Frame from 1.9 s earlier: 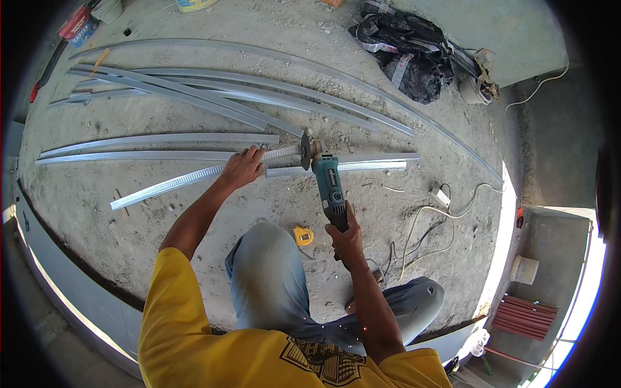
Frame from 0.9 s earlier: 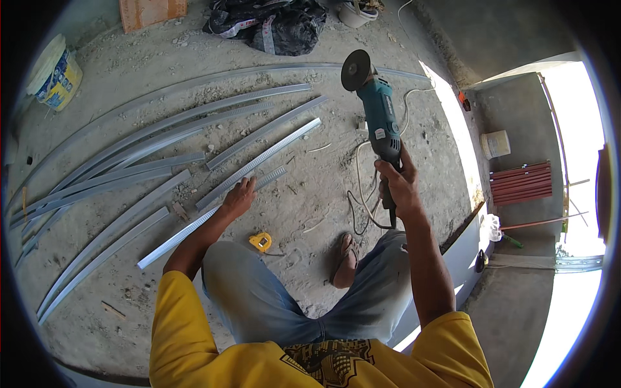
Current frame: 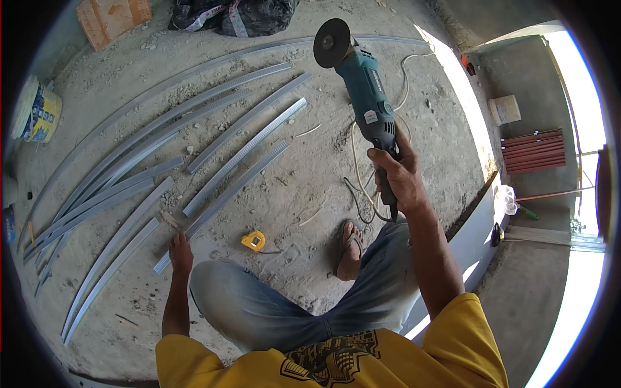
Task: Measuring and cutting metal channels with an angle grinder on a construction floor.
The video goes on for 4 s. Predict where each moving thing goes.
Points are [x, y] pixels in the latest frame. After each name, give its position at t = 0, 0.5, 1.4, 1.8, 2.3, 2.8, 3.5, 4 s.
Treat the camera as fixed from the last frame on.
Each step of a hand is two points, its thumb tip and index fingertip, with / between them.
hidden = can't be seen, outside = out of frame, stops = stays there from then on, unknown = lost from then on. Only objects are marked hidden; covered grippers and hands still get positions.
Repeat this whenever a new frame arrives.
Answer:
teal angle grinder: [369, 99] [369, 97] [355, 96] [360, 99] [357, 97] [362, 99] [367, 98] [372, 98]
ribbed metal channel: [218, 202] [241, 170] [238, 169] [243, 170] [242, 167] [242, 165] [241, 166] [258, 177]
left hand: [188, 244]/[182, 233] [215, 205]/[210, 194] [216, 202]/[210, 189] [220, 200]/[215, 185] [218, 202]/[213, 188] [216, 202]/[213, 189] [217, 203]/[211, 193] [230, 216]/[226, 202]
right hand: [373, 154]/[385, 123] [374, 155]/[387, 123] [364, 153]/[377, 122] [370, 153]/[375, 132] [365, 156]/[378, 124] [368, 157]/[381, 124] [376, 156]/[386, 121] [380, 154]/[390, 122]

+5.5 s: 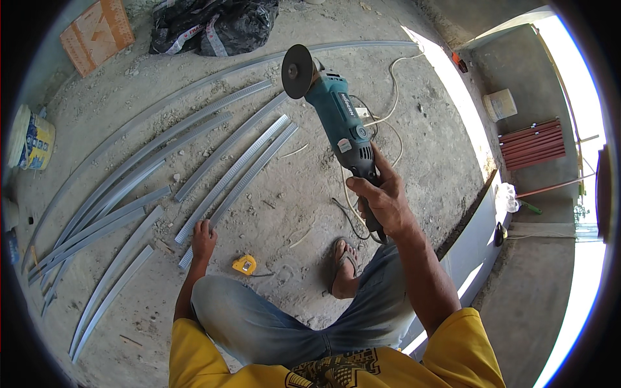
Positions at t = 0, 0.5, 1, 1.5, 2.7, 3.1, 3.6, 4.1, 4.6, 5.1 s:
teal angle grinder: [342, 121] [349, 121] [347, 123] [347, 124] [342, 128] [346, 127] [343, 126] [343, 127] [342, 127] [329, 133]
ribbed metal channel: [227, 176] [227, 173] [234, 184] [234, 178] [228, 159] [228, 177] [231, 175] [232, 176] [233, 174] [227, 181]
left hand: [213, 231]/[207, 219] [202, 214]/[196, 200] [209, 225]/[204, 213] [210, 218]/[205, 207] [198, 198]/[194, 185] [199, 214]/[196, 202] [201, 214]/[197, 202] [203, 215]/[199, 202] stops
right hand: [354, 184]/[366, 142] [361, 185]/[373, 147] [360, 184]/[371, 146] [357, 184]/[371, 147] [358, 189]/[368, 149] [360, 187]/[371, 150] [355, 186]/[368, 149] [358, 187]/[369, 150] [356, 188]/[367, 151] [345, 194]/[358, 155]

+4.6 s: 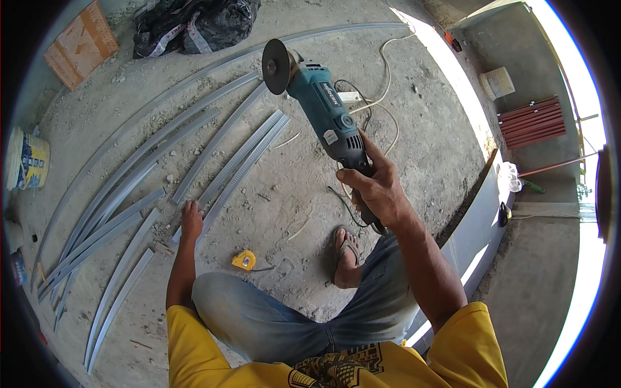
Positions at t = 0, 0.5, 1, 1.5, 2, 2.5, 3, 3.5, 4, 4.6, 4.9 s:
teal angle grinder: [327, 113] [314, 120] [239, 210] [223, 253] [220, 255] [219, 254] [218, 253] stops
ribbed metal channel: [224, 171] [218, 178] [192, 206] stops
left hand: [200, 213]/[195, 200] [204, 214]/[195, 200] [198, 267]/[179, 258] [197, 262]/[186, 255] [191, 260]/[181, 253] stops
right hand: [346, 176]/[357, 136] [335, 184]/[347, 142] [268, 256]/[270, 215] [249, 287]/[248, 254] [247, 286]/[244, 254] stops

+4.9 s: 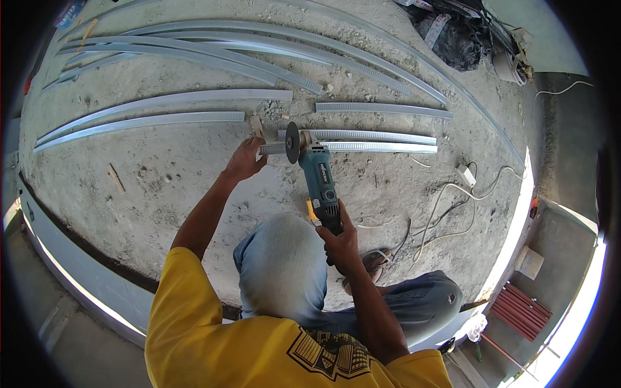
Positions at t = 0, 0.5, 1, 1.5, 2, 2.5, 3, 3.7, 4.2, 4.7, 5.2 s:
ribbed metal channel: [347, 146] [350, 148] [350, 147] [352, 148] [354, 147] [355, 145] [358, 145] [362, 145] stops
left hand: [263, 156]/[263, 143] [266, 156]/[267, 143] [267, 156]/[269, 143] [268, 156]/[270, 143] [270, 154]/[272, 141] [271, 154]/[272, 141] [273, 152]/[274, 139] [277, 151]/[278, 138] stops

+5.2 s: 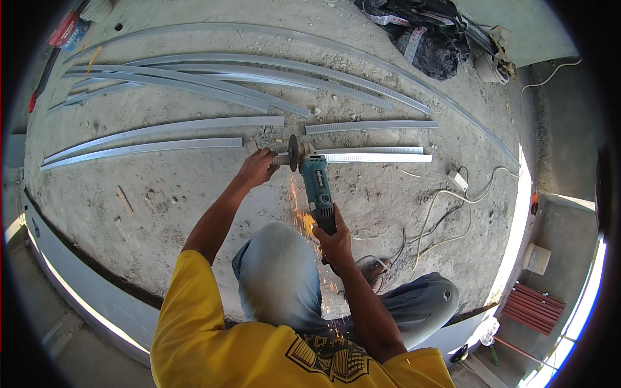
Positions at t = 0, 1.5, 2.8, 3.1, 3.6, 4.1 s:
teal angle grinder: [317, 187] [368, 173] [512, 209] [515, 226] [477, 244] [469, 234]
ribbed metal channel: [351, 157] [392, 173] [367, 129] [365, 131] [382, 131] [343, 125]
ribbed metal channel: [349, 150] [349, 150] [353, 117] [351, 121] [363, 118] [319, 108]
short gray metal channel: [373, 125] [373, 125] [364, 113] [364, 119] [377, 120] [338, 110]
small metal channel offcut: [281, 160] [235, 151] [235, 151] [235, 151] hidden hidden
left hand: [275, 168]/[274, 156] [338, 201]/[336, 195] [333, 135]/[341, 118] [331, 137]/[339, 120] [321, 135]/[333, 118] [271, 139]/[284, 116]
right hand: [317, 230]/[333, 206] [352, 218]/[367, 196] [497, 229]/[491, 231] [499, 239]/[493, 243] [460, 252]/[458, 254] [455, 240]/[454, 242]

